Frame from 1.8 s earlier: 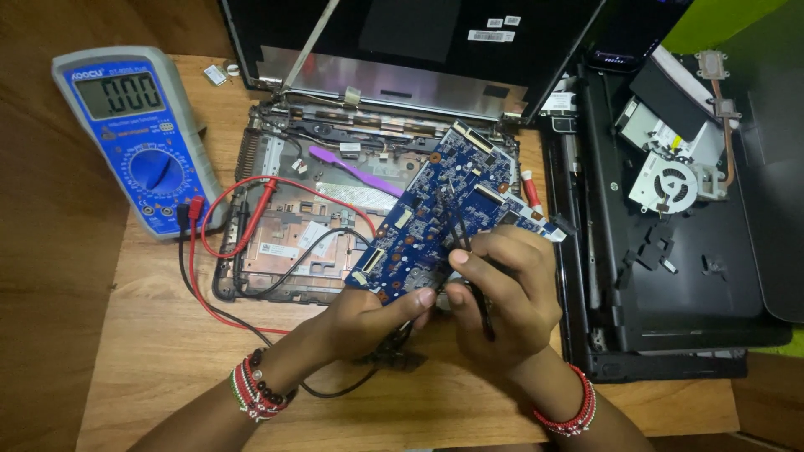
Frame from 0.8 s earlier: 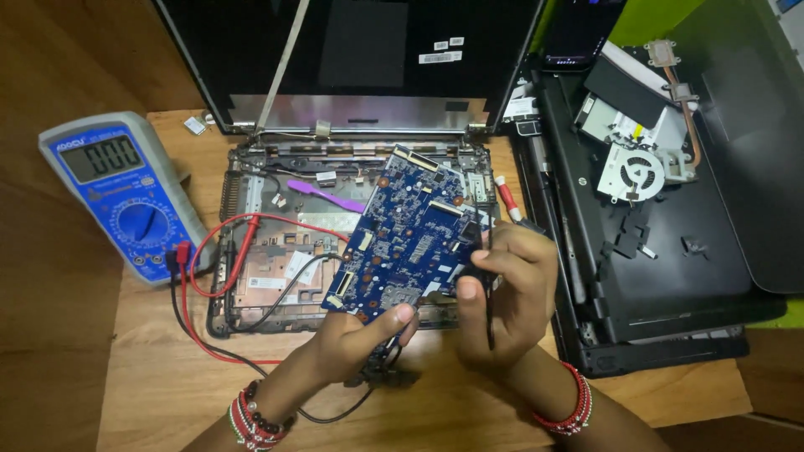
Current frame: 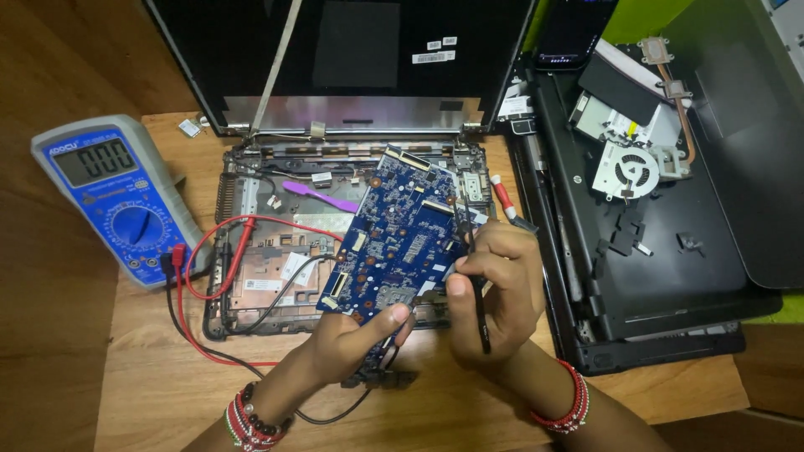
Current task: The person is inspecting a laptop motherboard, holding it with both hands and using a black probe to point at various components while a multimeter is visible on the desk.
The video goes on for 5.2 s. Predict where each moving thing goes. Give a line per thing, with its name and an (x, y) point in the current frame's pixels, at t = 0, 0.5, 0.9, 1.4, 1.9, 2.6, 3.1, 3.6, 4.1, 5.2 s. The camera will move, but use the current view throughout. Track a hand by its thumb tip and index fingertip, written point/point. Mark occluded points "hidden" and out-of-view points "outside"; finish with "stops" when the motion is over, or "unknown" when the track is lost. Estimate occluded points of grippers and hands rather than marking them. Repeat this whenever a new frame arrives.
black tweezers (probe): (474, 271) (472, 268) (472, 266) (477, 268) (479, 272) (479, 273) (477, 272) (470, 269) (463, 262) (460, 263)
right hand: (463, 277)/(461, 269) (462, 274)/(457, 266) (459, 273)/(458, 263) (467, 273)/(463, 265) (470, 274)/(465, 266) (468, 276)/(466, 269) (465, 278)/(463, 270) (457, 276)/(456, 266) (451, 271)/(451, 254) (449, 270)/(448, 259)

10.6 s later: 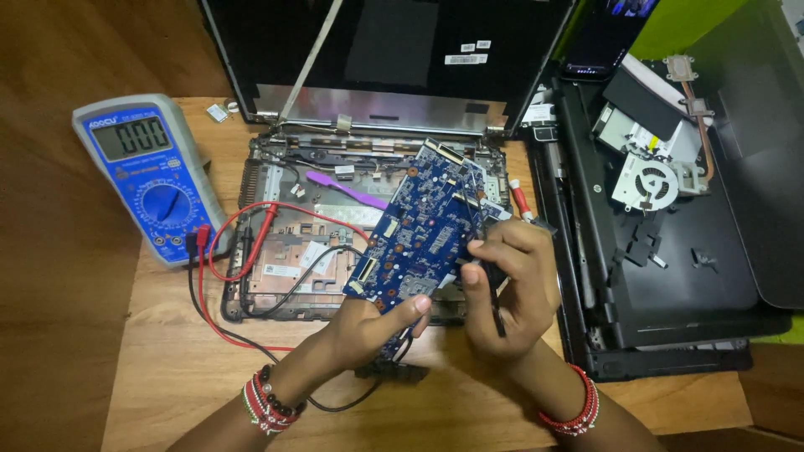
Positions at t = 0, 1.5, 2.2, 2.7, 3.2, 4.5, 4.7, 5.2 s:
black tweezers (probe): (484, 255) (476, 252) (470, 248) (470, 248) (469, 252) (459, 241) stops
right hand: (475, 264)/(474, 248) (464, 264)/(468, 239) (457, 252)/(458, 226) (459, 250)/(459, 223) (459, 257)/(458, 228) (454, 255)/(445, 230) stops

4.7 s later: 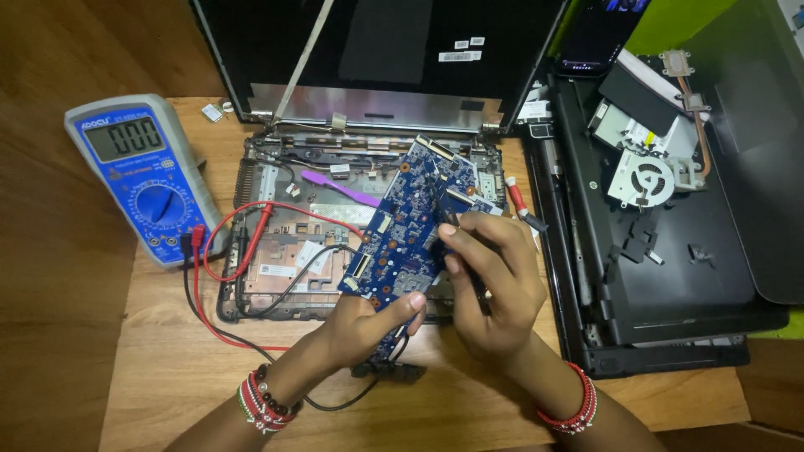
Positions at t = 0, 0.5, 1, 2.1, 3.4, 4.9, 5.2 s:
right hand: (452, 255)/(442, 228) (449, 255)/(439, 227) (451, 259)/(443, 230) (453, 253)/(445, 235) (448, 253)/(441, 234) (447, 265)/(444, 238) (458, 269)/(451, 251)

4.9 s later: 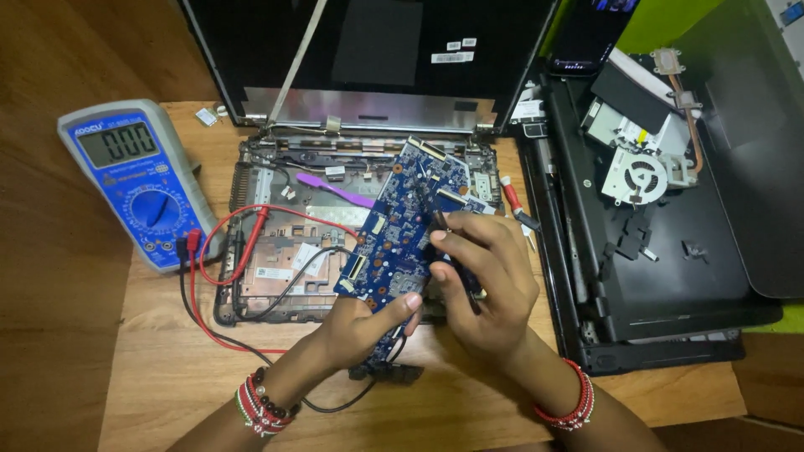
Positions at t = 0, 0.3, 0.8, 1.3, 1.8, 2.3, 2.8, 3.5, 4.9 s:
blue laptop motherboard: (412, 230) (413, 229) (414, 229) (414, 229) (414, 227) (411, 223) (398, 215) (405, 218) (423, 226)
black tweezers (probe): (448, 242) (454, 248) (456, 256) (453, 256) (453, 253) (464, 260) (458, 259) (440, 267) (440, 284)
left hand: (417, 294)/(407, 335) (419, 294)/(406, 336) (418, 293)/(405, 334) (422, 294)/(417, 324) (427, 299)/(427, 311) (419, 289)/(421, 322) (408, 283)/(402, 328) (411, 287)/(405, 333) (424, 292)/(419, 330)
right hand: (440, 264)/(438, 237) (451, 268)/(445, 250) (459, 279)/(450, 266) (452, 281)/(444, 266) (453, 279)/(445, 264) (458, 284)/(452, 267) (449, 262)/(449, 253) (433, 275)/(430, 267) (418, 272)/(414, 266)

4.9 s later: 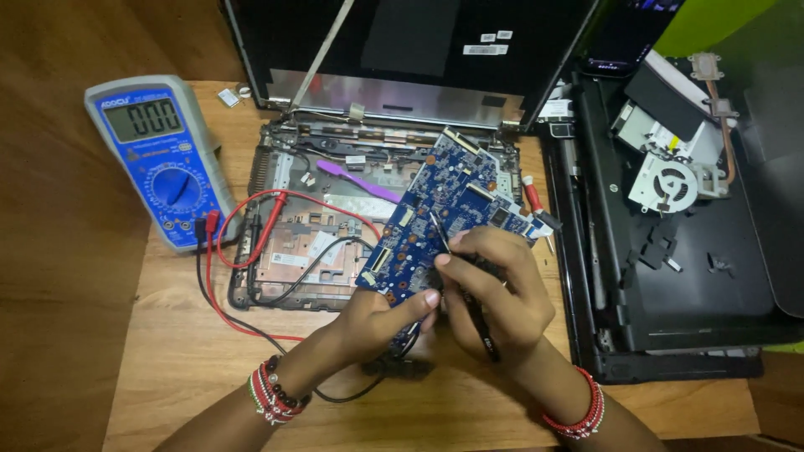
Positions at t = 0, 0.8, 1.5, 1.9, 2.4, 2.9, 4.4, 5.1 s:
black tweezers (probe): (462, 282) (466, 281) (494, 276) (490, 279) (482, 284) (489, 281) (473, 259) (472, 257)
left hand: (441, 289)/(432, 327) (439, 294)/(443, 300) (438, 294)/(443, 308) (441, 293)/(440, 321) (442, 294)/(441, 323) (445, 295)/(448, 304) (440, 294)/(434, 331) (440, 293)/(432, 332)
right hand: (441, 269)/(437, 262) (450, 265)/(440, 262) (467, 262)/(470, 246) (466, 263)/(466, 246) (456, 266)/(453, 249) (464, 262)/(462, 241) (456, 274)/(456, 245) (455, 271)/(452, 243)

